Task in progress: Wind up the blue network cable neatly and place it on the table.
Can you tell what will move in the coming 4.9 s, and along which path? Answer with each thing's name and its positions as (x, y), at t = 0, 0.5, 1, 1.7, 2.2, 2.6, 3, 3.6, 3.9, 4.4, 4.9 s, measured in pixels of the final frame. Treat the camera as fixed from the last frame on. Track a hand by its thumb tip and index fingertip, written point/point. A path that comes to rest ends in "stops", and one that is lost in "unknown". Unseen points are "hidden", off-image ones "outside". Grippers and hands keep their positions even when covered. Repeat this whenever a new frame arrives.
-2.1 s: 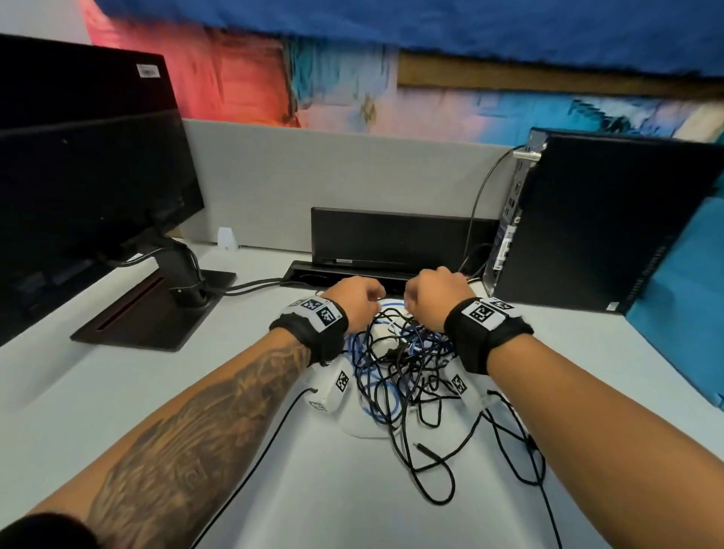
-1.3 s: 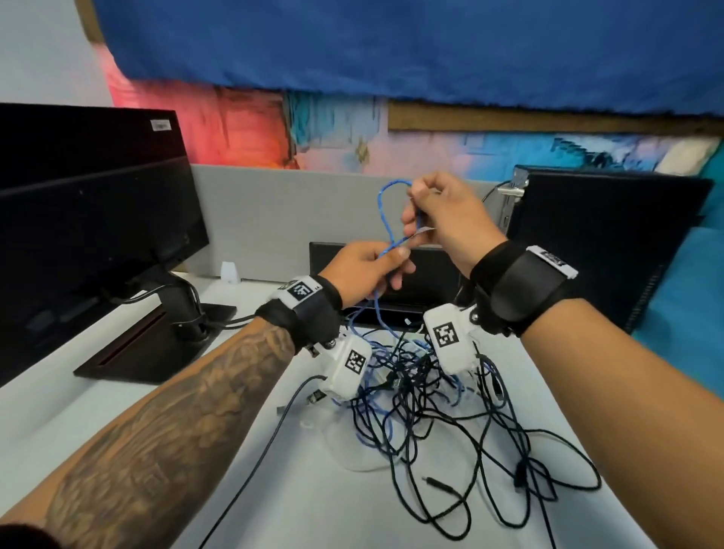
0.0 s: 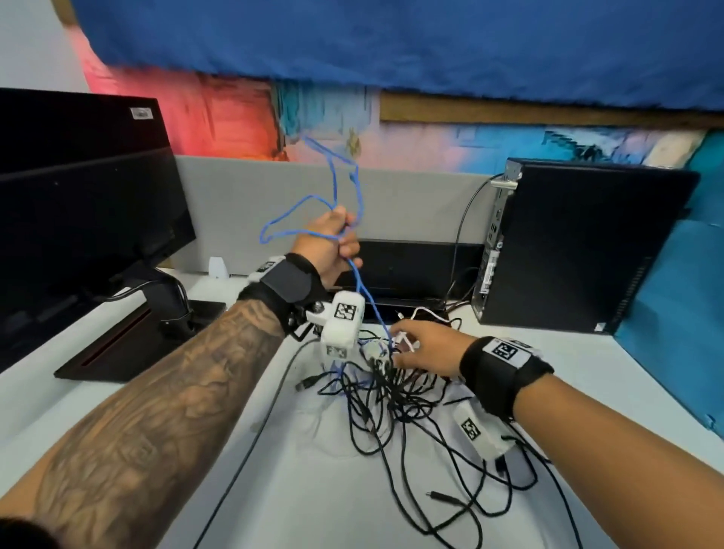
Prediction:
blue network cable: (334, 221) (331, 204) (384, 246) (338, 217) (349, 249) (363, 249) (370, 250) (319, 264) (336, 299) (346, 321) (343, 325)
tangle of black, white and blue cables: (398, 391) (417, 368) (417, 368) (417, 368) (417, 368) (417, 368) (417, 368) (443, 398) (492, 406) (520, 372) (520, 372)
left hand: (342, 209)/(355, 222) (347, 199)/(355, 214) (397, 297)/(413, 284) (360, 202)/(369, 206) (393, 282)/(382, 264) (413, 294)/(412, 292) (382, 261)/(389, 274) (353, 267)/(360, 287) (366, 310)/(368, 333) (362, 337)/(367, 342) (334, 279)/(349, 302)
right hand: (389, 360)/(389, 334) (392, 278)/(391, 291) (403, 257)/(402, 255) (420, 313)/(422, 308) (398, 260)/(394, 270) (401, 264)/(395, 265) (392, 294)/(387, 291) (402, 394)/(394, 365) (454, 399)/(442, 371) (372, 325)/(376, 332) (354, 293)/(349, 301)

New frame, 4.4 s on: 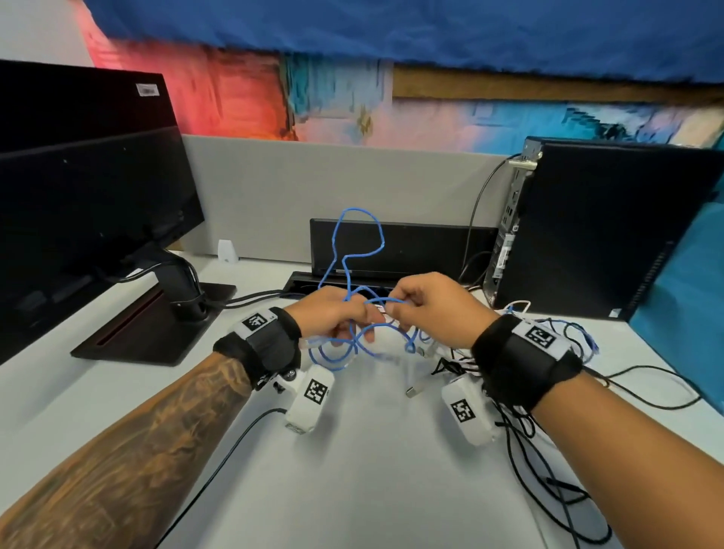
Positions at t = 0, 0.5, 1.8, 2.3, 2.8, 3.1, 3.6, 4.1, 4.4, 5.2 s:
blue network cable: (360, 303) (357, 307) (371, 299) (344, 296) (387, 294) (348, 304) (376, 298) (353, 280) (334, 276) (339, 266)
left hand: (376, 319)/(381, 325) (347, 261)/(363, 285) (351, 270)/(365, 288) (307, 225)/(323, 220) (357, 258)/(371, 277) (318, 228)/(334, 226) (345, 256)/(353, 271) (325, 229)/(339, 227) (309, 240)/(320, 241) (316, 232)/(331, 227)
right hand: (386, 308)/(391, 315) (368, 275)/(363, 284) (385, 237)/(384, 250) (340, 279)/(332, 290) (395, 234)/(386, 238) (351, 273)/(341, 283) (374, 252)/(372, 262) (358, 273)/(358, 293) (342, 282)/(347, 298) (350, 288)/(343, 300)

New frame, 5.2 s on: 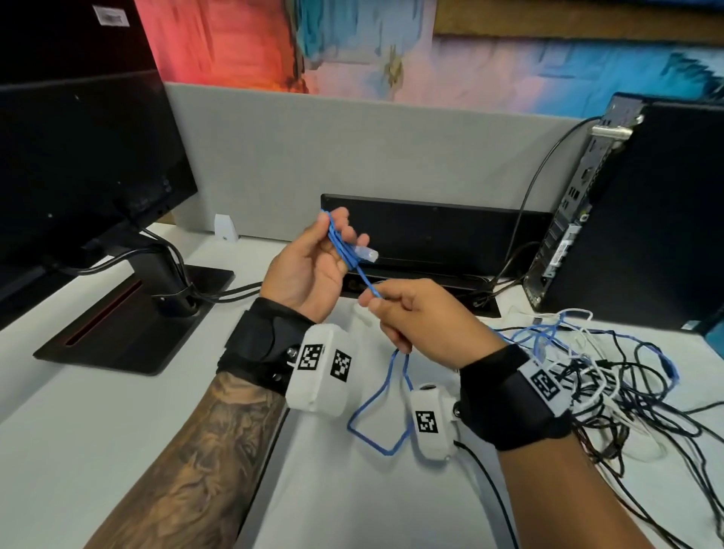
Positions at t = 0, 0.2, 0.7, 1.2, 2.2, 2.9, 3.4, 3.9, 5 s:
blue network cable: (356, 266) (342, 265) (401, 284) (338, 254) (361, 262) (312, 248) (327, 226) (381, 254) (373, 266)
left hand: (328, 219)/(347, 214) (337, 222)/(353, 224) (396, 252)/(387, 291) (306, 223)/(321, 218) (343, 220)/(337, 256) (272, 224)/(281, 214) (299, 208)/(314, 214) (396, 250)/(401, 260) (377, 236)/(399, 255)
right hand: (370, 296)/(360, 310) (369, 318)/(376, 334) (438, 249)/(429, 257) (371, 312)/(370, 328) (408, 292)/(409, 306) (393, 309)/(388, 321) (419, 270)/(412, 275) (401, 277)/(408, 296) (403, 271)/(390, 245)

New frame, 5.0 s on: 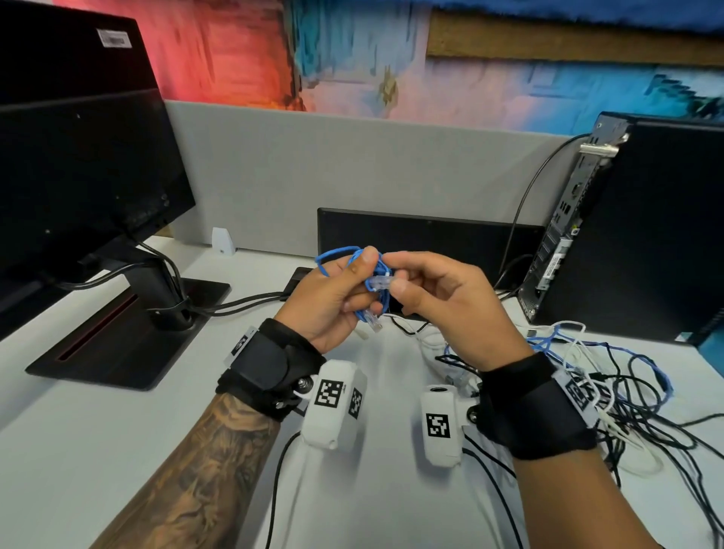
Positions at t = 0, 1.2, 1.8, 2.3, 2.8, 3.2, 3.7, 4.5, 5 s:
blue network cable: (368, 281) (358, 288) (378, 299) (356, 263) (393, 303) (394, 302) (389, 300) (380, 294) (358, 326)
left hand: (371, 251)/(394, 269) (361, 251)/(333, 290) (370, 261)/(364, 293) (358, 256)/(365, 273) (386, 265)/(376, 304) (381, 259)/(373, 299) (372, 262)/(380, 301) (366, 258)/(373, 290) (339, 293)/(349, 319)
right hand: (397, 285)/(384, 260) (479, 264)/(501, 214) (437, 262)/(424, 269) (391, 310)/(392, 325) (407, 283)/(401, 286) (438, 280)/(419, 268) (391, 321)/(385, 320) (402, 295)/(410, 307) (400, 311)/(387, 307)

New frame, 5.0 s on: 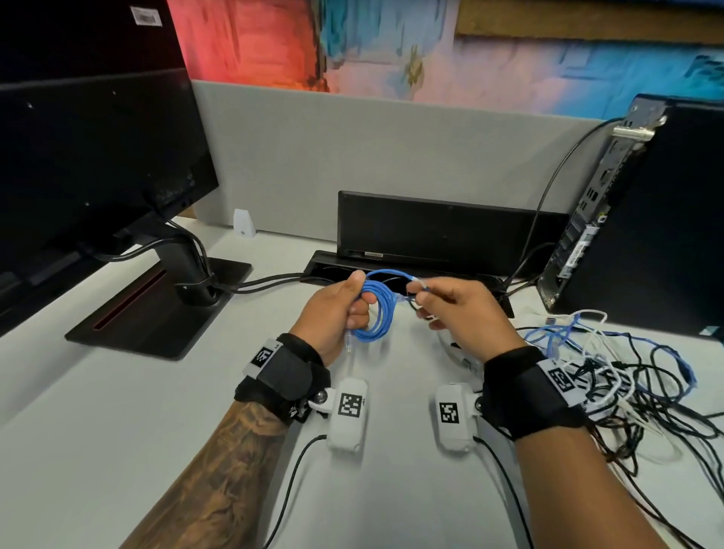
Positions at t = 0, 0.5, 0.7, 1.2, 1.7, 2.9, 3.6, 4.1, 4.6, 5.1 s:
blue network cable: (378, 306) (377, 315) (375, 319) (387, 312) (391, 316) (426, 343) (387, 308) (387, 315) (383, 300) (382, 316)
left hand: (360, 273)/(370, 299) (353, 283)/(368, 308) (353, 283)/(367, 310) (365, 284)/(385, 313) (400, 312)/(394, 317) (414, 317)/(428, 341) (373, 280)/(389, 300) (371, 285)/(391, 299) (375, 284)/(392, 282) (390, 299)/(395, 301)
right hand: (420, 293)/(407, 289) (416, 314)/(403, 306) (412, 313)/(400, 305) (366, 309)/(379, 285) (398, 278)/(406, 292) (483, 237)/(469, 239) (402, 296)/(395, 294) (396, 289)/(382, 281) (389, 279)/(386, 263) (403, 282)/(391, 285)

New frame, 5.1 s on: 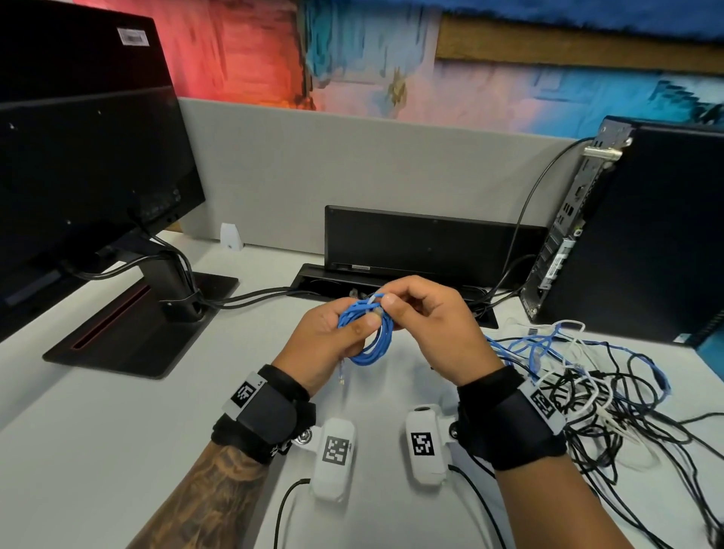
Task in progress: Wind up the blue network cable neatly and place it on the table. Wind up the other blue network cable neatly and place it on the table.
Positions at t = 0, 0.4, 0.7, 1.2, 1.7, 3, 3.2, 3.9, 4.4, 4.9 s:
blue network cable: (368, 331) (371, 327) (374, 327) (373, 326) (367, 323) (358, 325) (362, 330) (394, 327) (395, 315) (289, 322)
left hand: (375, 314)/(381, 315) (383, 317)/(386, 308) (382, 320)/(386, 293) (380, 314)/(385, 295) (371, 313)/(375, 301) (367, 302)/(363, 316) (376, 308)/(368, 321) (394, 295)/(402, 316) (394, 304)/(397, 302) (290, 302)/(284, 314)
right hand: (389, 297)/(376, 300) (391, 297)/(379, 291) (395, 289)/(381, 288) (396, 288)/(385, 285) (390, 302)/(378, 288) (380, 300)/(384, 304) (382, 295)/(368, 299) (416, 261)/(404, 266) (428, 263)/(416, 267) (458, 270)/(460, 278)

